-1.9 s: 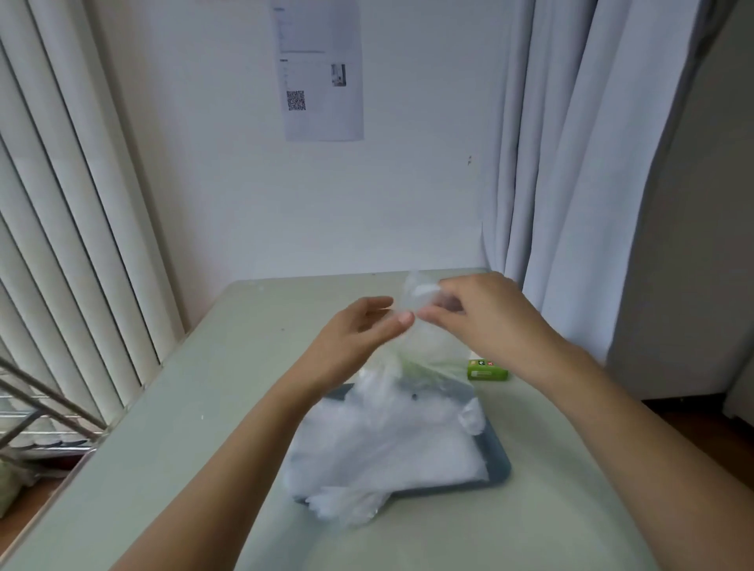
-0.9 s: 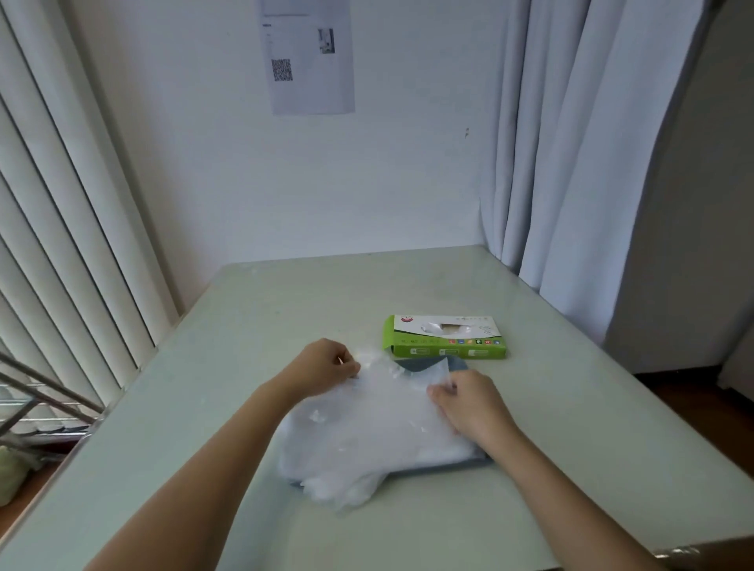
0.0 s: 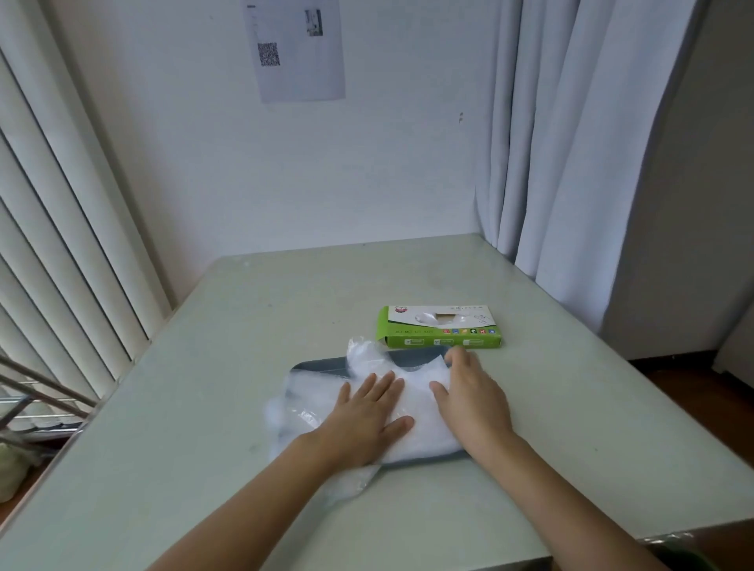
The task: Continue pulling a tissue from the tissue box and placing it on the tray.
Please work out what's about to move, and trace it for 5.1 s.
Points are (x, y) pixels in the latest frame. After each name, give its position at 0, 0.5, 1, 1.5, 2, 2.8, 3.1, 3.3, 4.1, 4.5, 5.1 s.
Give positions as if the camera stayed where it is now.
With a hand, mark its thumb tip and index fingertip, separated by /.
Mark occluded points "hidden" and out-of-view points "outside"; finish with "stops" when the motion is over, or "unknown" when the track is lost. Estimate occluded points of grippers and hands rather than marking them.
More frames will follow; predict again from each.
clear plastic glove: hidden hidden hidden (430, 317) (427, 319) (434, 317) (436, 311) (446, 290) (450, 328) (399, 332) (341, 369)
left hand: (408, 416)/(399, 375) (407, 431)/(383, 374) (312, 456)/(325, 380) (380, 323)/(373, 308) (431, 327)/(417, 309) (432, 332)/(417, 304) (432, 331)/(417, 306) (428, 331)/(422, 317) (424, 289)/(424, 297) (383, 314)/(391, 333) (322, 348)/(315, 374)
right hand: (436, 377)/(448, 357) (404, 439)/(404, 372) (446, 447)/(421, 367) (450, 314)/(450, 307) (435, 327)/(436, 323) (453, 305)/(451, 312) (446, 299)/(448, 304) (462, 265)/(462, 275) (450, 265)/(431, 294) (463, 294)/(450, 295) (418, 316)/(411, 332)

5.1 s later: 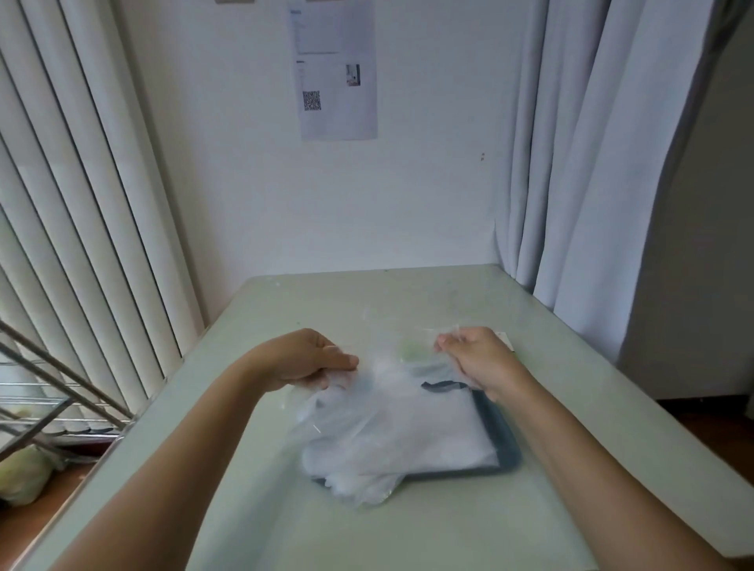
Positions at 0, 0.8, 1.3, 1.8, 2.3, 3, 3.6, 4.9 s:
clear plastic glove: (371, 383) (399, 426) (393, 425) (388, 428) (393, 433) (406, 450) stops
left hand: (356, 360)/(351, 383) (377, 364)/(381, 361) (451, 438)/(425, 390) (462, 460)/(419, 386) (391, 464)/(363, 396) (436, 340)/(429, 327) (445, 350)/(437, 335) (439, 351)/(432, 337)
right hand: (443, 337)/(436, 351) (454, 392)/(463, 410) (467, 441)/(458, 405) (435, 441)/(419, 394) (463, 463)/(437, 393) (451, 345)/(454, 350) (469, 344)/(468, 350) (484, 335)/(474, 333)

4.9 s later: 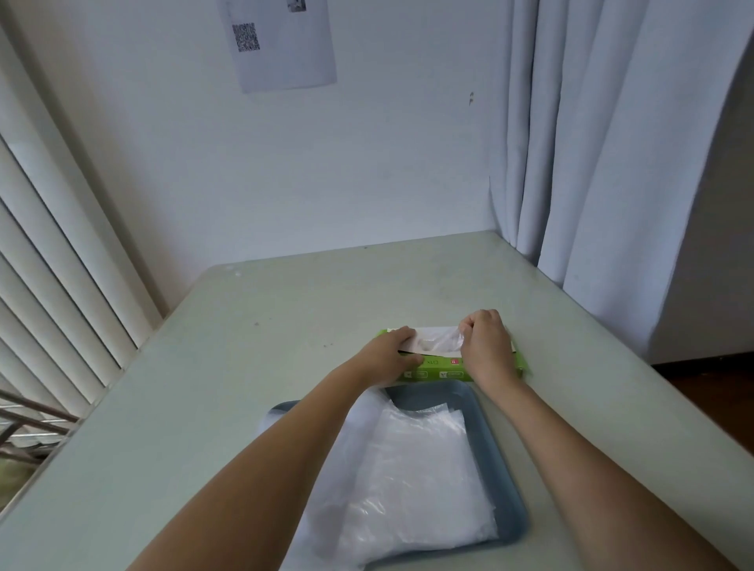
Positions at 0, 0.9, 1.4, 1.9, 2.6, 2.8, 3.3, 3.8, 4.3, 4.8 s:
clear plastic glove: (442, 341) (434, 342) (451, 316) (459, 319) (460, 312) (459, 314) (460, 319) (458, 318) (471, 314) (500, 287)
left hand: (420, 357)/(413, 335) (421, 358)/(412, 328) (421, 358)/(416, 340) (421, 358)/(416, 328) (439, 318)/(442, 321) (437, 319)/(435, 321) (463, 351)/(451, 312) (458, 346)/(461, 341) (442, 348)/(454, 355) (433, 352)/(445, 341)
right hand: (478, 330)/(465, 328) (446, 335)/(444, 340) (444, 324)/(460, 292) (481, 322)/(471, 326) (482, 311)/(478, 308) (489, 308)/(481, 309) (470, 318)/(479, 315) (455, 314)/(467, 311) (481, 296)/(477, 312) (518, 219)/(507, 223)

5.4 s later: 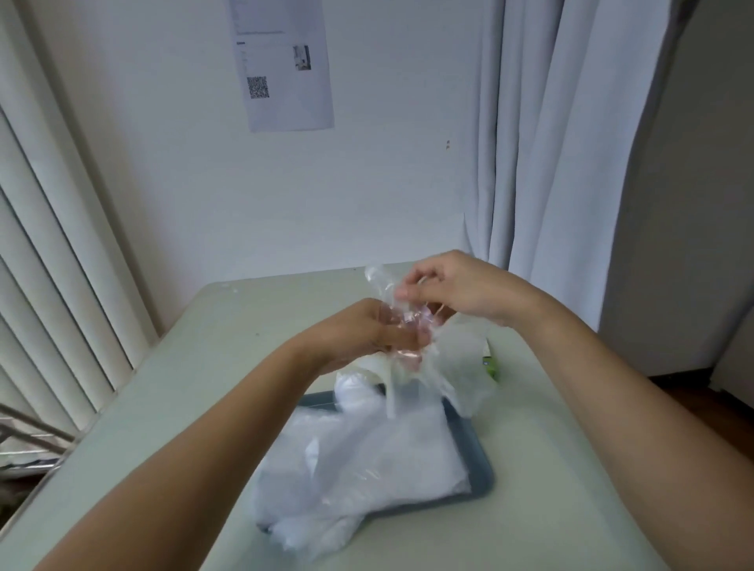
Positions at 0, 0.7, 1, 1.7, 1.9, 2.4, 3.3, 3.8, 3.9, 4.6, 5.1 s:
clear plastic glove: (430, 351) (358, 383) (355, 443) (368, 443) (369, 446) (366, 450) (354, 453) (355, 456) (368, 461) stops
clear plastic glove: (419, 348) (419, 348) (419, 348) (419, 348) (419, 348) (419, 348) (419, 348) (419, 348) (419, 348) (421, 348) (423, 322)
green and white box: (481, 363) (481, 363) (481, 363) (481, 363) (481, 363) (481, 363) (481, 363) (481, 363) (481, 363) (481, 363) (438, 331)
left hand: (426, 342)/(425, 345) (357, 368)/(372, 367) (327, 417)/(333, 419) (390, 460)/(373, 394) (316, 514)/(363, 464) (330, 429)/(347, 426) (395, 474)/(357, 414) (299, 508)/(283, 433) (280, 474)/(270, 418) (423, 363)/(401, 320) (426, 376)/(404, 343)
right hand: (390, 293)/(397, 298) (409, 360)/(399, 369) (409, 401)/(401, 396) (401, 421)/(410, 375) (411, 420)/(415, 376) (421, 433)/(415, 386) (388, 467)/(376, 424) (417, 457)/(414, 421) (420, 408)/(437, 396) (440, 330)/(440, 339) (454, 283)/(447, 296)

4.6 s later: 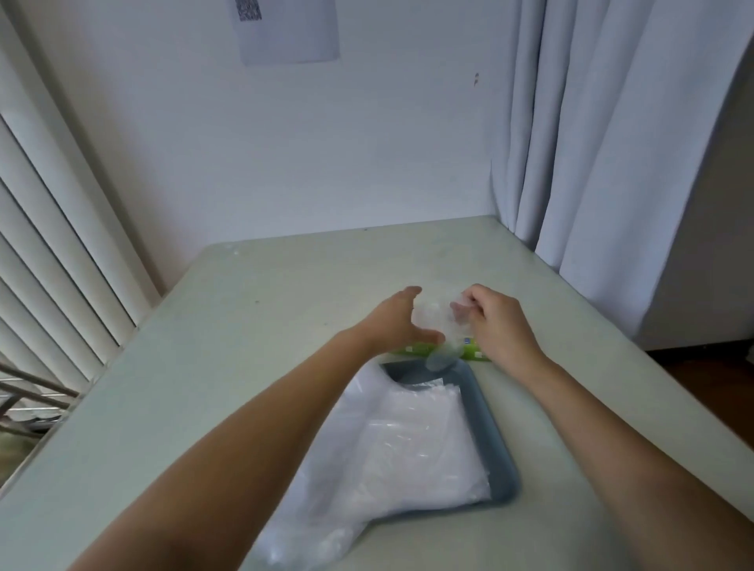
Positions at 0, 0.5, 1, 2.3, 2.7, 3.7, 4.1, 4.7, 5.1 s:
clear plastic glove: (439, 324) (443, 294) (455, 261) (385, 360) (362, 428) (364, 430) (363, 431) (372, 448) (372, 448)
green and white box: (448, 343) (460, 317) (457, 340) (431, 370) stops
left hand: (440, 340)/(416, 289) (444, 353)/(419, 315) (436, 341)/(428, 309) (346, 314)/(360, 314) (316, 413)/(321, 408) (413, 449)/(398, 386) (391, 473)/(373, 393) (302, 386)/(295, 357) (421, 344)/(415, 298)
right hand: (462, 303)/(462, 313) (483, 248)/(473, 264) (474, 197)/(459, 213) (487, 300)/(414, 337) (426, 397)/(425, 409) (430, 399)/(430, 375) (394, 453)/(390, 398) (467, 357)/(461, 340) (470, 333)/(455, 325)

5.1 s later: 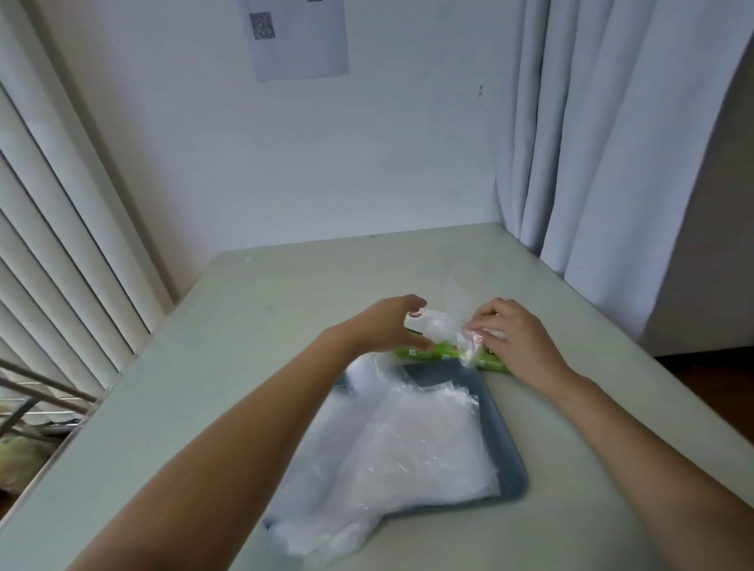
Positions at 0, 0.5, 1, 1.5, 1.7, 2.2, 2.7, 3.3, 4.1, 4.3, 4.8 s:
clear plastic glove: (454, 326) (468, 319) (533, 313) (478, 389) (446, 400) (370, 442) (378, 450) (372, 442) (372, 448) (367, 448) (377, 450)
green and white box: (448, 346) (470, 348) (455, 342) stops
left hand: (431, 346)/(424, 303) (431, 346)/(434, 322) (417, 310)/(421, 283) (477, 350)/(476, 343) (421, 348)/(435, 359) (341, 417)/(347, 421) (373, 397)/(396, 389) (411, 432)/(390, 389) (377, 468)/(380, 366) (361, 447)/(353, 360) (437, 336)/(426, 298)
right hand: (478, 336)/(464, 328) (496, 284)/(484, 286) (485, 248)/(481, 261) (427, 287)/(438, 312) (415, 311)/(408, 275) (412, 389)/(416, 402) (417, 416)/(434, 426) (416, 424)/(434, 414) (422, 496)/(395, 414) (438, 485)/(414, 419) (489, 316)/(501, 323)

